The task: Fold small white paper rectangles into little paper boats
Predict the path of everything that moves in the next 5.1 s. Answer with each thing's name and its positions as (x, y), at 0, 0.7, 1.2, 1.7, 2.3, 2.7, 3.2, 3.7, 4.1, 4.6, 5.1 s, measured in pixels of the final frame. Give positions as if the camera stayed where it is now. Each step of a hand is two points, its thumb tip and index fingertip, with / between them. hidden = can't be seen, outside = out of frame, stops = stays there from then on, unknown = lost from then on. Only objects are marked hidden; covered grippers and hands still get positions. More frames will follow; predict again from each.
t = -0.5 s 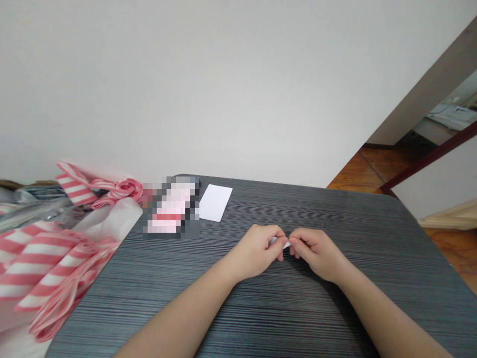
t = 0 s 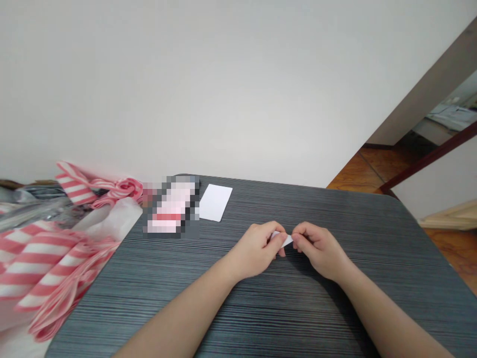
folded white paper: (286, 239) (286, 234) (288, 231) (289, 228) (291, 226) (290, 226) (289, 228) (289, 228) (285, 235) (287, 233) (289, 231)
left hand: (286, 235)/(287, 247) (285, 233)/(284, 245) (285, 233)/(285, 247) (281, 231)/(284, 246) (282, 229)/(281, 240) (281, 231)/(280, 245) (280, 230)/(278, 247) (280, 230)/(278, 247) (288, 243)/(290, 225) stops
right hand: (294, 238)/(296, 247) (295, 235)/(296, 246) (296, 232)/(297, 241) (299, 228)/(298, 239) (301, 226)/(302, 238) (301, 227)/(301, 240) (299, 229)/(299, 243) (300, 229)/(301, 243) (297, 235)/(302, 248) (293, 237)/(291, 239) (291, 239)/(286, 232)

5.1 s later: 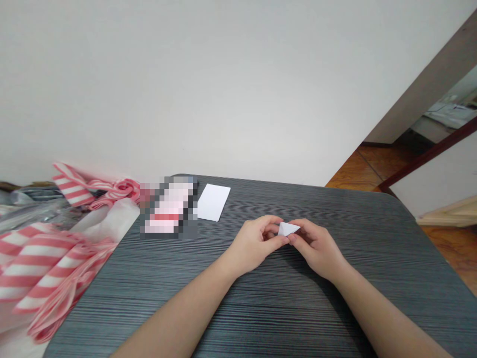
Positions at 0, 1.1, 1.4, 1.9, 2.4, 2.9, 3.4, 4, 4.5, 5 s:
left hand: (290, 239)/(286, 225) (288, 239)/(286, 228) (288, 241)/(287, 228) (283, 230)/(285, 217) (284, 226)/(284, 220) (285, 232)/(285, 234) (286, 232)/(287, 233) (287, 239)/(285, 237) (287, 237)/(284, 246) (285, 233)/(283, 250)
right hand: (289, 236)/(285, 230) (290, 237)/(280, 224) (293, 234)/(283, 221) (295, 231)/(284, 222) (294, 235)/(282, 227) (289, 236)/(284, 226) (291, 230)/(294, 241) (288, 235)/(290, 245) (288, 237)/(291, 248) (289, 236)/(288, 244)

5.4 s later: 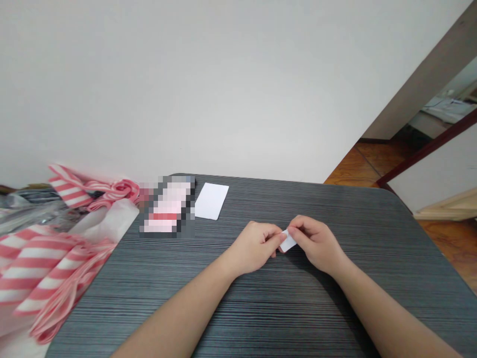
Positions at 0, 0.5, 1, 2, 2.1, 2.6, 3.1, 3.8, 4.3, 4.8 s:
folded white paper: (288, 241) (288, 239) (284, 231) (286, 228) (286, 227) (287, 232) stops
left hand: (287, 236)/(282, 254) (283, 234)/(284, 249) (280, 228)/(281, 243) (281, 226)/(281, 240) (280, 226)/(282, 241) (281, 229)/(280, 243) (278, 224)/(278, 240) (278, 225)/(277, 244) (280, 229)/(280, 246) (279, 226)/(283, 244)
right hand: (290, 231)/(291, 239) (290, 229)/(289, 236) (289, 230)/(290, 238) (285, 237)/(288, 244) (284, 237)/(286, 244) (284, 239)/(286, 248) (287, 238)/(284, 222) (288, 240)/(281, 235) (290, 232)/(288, 231) (290, 234)/(289, 236)

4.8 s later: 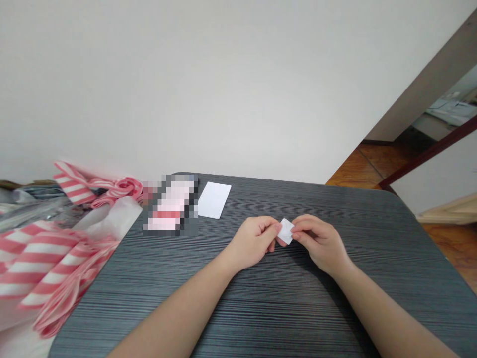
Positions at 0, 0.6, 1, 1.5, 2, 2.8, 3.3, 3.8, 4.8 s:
left hand: (282, 226)/(285, 244) (290, 237)/(287, 242) (285, 232)/(280, 248) stops
right hand: (293, 233)/(291, 236) (293, 229)/(295, 234) (293, 228)/(294, 232) (291, 229)/(292, 226) (289, 232)/(290, 240) (290, 232)/(291, 247) (286, 235)/(289, 247) (287, 235)/(287, 244) (290, 235)/(292, 245)

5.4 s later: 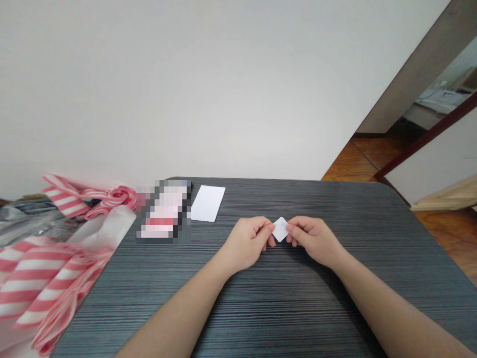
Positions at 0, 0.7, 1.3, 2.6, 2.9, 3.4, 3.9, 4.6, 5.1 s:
folded white paper: (280, 230) (279, 228) (280, 228) (282, 218) (273, 217) (275, 226) (276, 228) (280, 224) (280, 224)
left hand: (275, 226)/(275, 245) (275, 225)/(273, 243) (275, 225)/(273, 241) (274, 226)/(280, 217) (276, 223)/(281, 224) (277, 222)/(278, 230) (276, 223)/(278, 229) (279, 223)/(280, 233) (281, 226)/(283, 235)
right hand: (286, 227)/(288, 240) (287, 227)/(290, 240) (287, 227)/(291, 241) (288, 224)/(287, 229) (285, 232)/(276, 226) (283, 233)/(277, 231) (285, 232)/(277, 231) (288, 226)/(287, 228) (287, 226)/(287, 227)

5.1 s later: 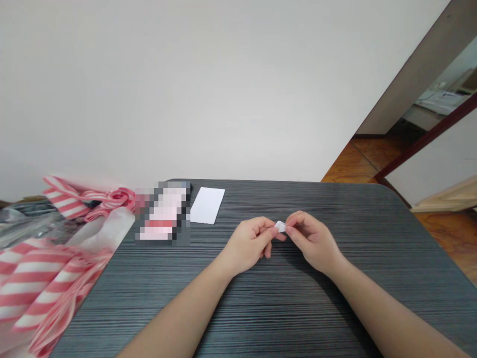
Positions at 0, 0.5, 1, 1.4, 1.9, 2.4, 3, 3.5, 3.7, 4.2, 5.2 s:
left hand: (281, 229)/(283, 238) (278, 227)/(280, 239) (283, 234)/(280, 243) (280, 232)/(277, 245) (280, 230)/(277, 242) (279, 230)/(276, 247) (277, 229)/(275, 242) (276, 228)/(274, 240) (276, 228)/(274, 239) (278, 227)/(275, 239) (282, 236)/(284, 234)
right hand: (287, 229)/(287, 229) (286, 231)/(287, 242) (284, 232)/(286, 247) (282, 234)/(286, 247) (285, 232)/(290, 245) (283, 234)/(286, 245) (287, 231)/(291, 243) (289, 230)/(292, 244) (289, 228)/(292, 242) (289, 228)/(293, 240) (280, 240)/(281, 239)

